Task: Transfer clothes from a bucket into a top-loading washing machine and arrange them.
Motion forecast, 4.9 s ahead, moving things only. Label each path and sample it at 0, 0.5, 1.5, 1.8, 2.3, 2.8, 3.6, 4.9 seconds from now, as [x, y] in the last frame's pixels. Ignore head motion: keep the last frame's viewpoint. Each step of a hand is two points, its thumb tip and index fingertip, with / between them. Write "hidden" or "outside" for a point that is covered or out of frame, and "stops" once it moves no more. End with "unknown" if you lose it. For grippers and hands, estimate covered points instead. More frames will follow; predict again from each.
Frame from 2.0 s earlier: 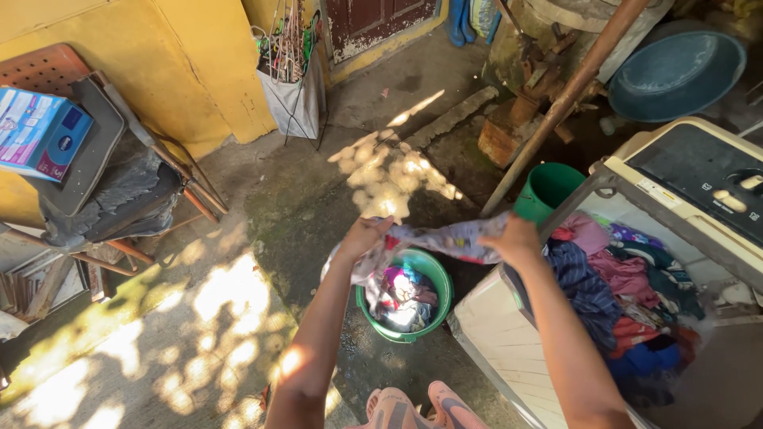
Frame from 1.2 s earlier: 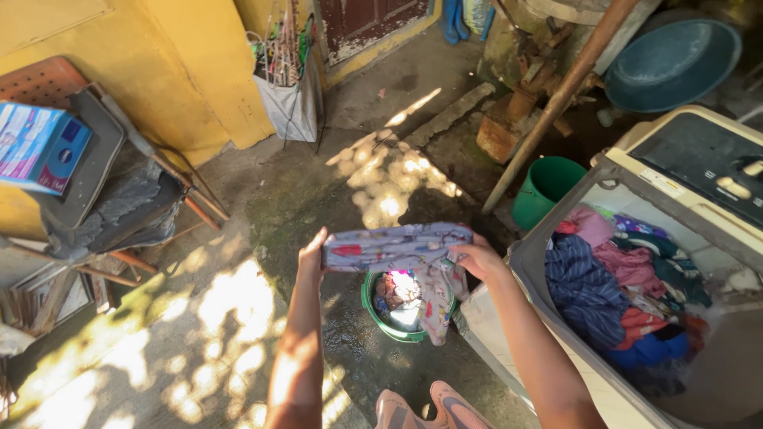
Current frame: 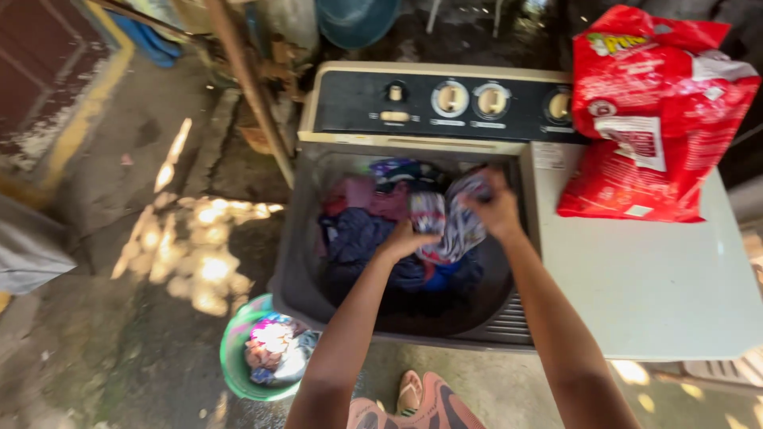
grey patterned garment: [451, 224] [452, 261] stops
magenta garment: [262, 325] [262, 325] [262, 325] [262, 339] [266, 336] [248, 330] [339, 214] [483, 212]
left hand: [439, 239]/[437, 222] [415, 235]/[402, 190] [220, 357]/[215, 351] [244, 359]/[240, 355] [245, 363]/[239, 360] [194, 356]/[212, 341] [262, 225]/[273, 210] [455, 193]/[469, 191]
right hand: [462, 196]/[480, 172] [435, 237]/[439, 202] [253, 349]/[243, 333] [271, 346]/[264, 330] [269, 345]/[267, 328] [233, 340]/[221, 324] [359, 204]/[367, 185] [532, 163]/[531, 150]

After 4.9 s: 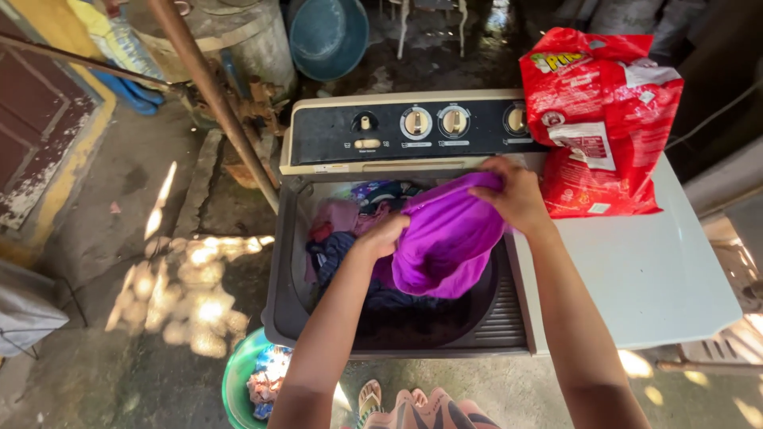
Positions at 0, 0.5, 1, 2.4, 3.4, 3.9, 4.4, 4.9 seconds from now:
magenta garment: [446, 236] [418, 209] [394, 223] [392, 233] [391, 234] [402, 241] [397, 237] [397, 244]
left hand: [418, 223]/[430, 220] [417, 215]/[421, 198] [392, 200]/[398, 194] [377, 223]/[380, 218] [383, 225]/[376, 223] [396, 229]/[392, 225] [399, 226]/[404, 220] [398, 243]/[387, 234]
right hand: [465, 200]/[465, 188] [440, 179]/[431, 176] [428, 196]/[419, 204] [421, 199]/[408, 197] [410, 206]/[405, 204] [416, 208]/[407, 203] [405, 219]/[396, 222] [402, 216]/[394, 216]

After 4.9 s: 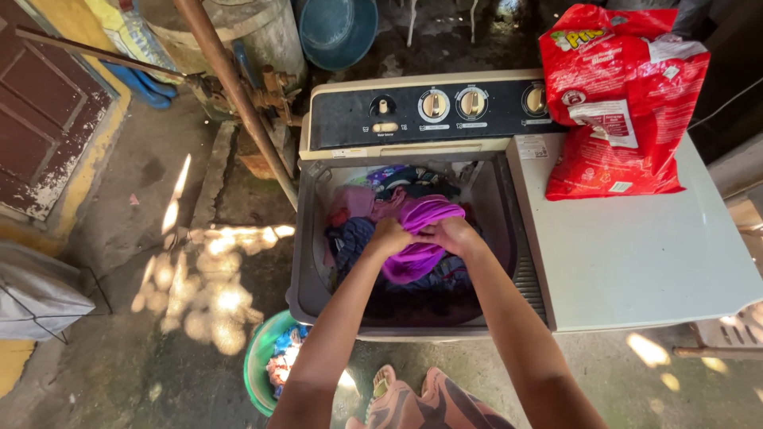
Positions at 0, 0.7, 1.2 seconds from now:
left hand: [420, 237]/[409, 229] [420, 217]/[428, 215] [415, 206]/[423, 199]
right hand: [426, 210]/[417, 209] [436, 207]/[432, 204] [428, 237]/[424, 238]

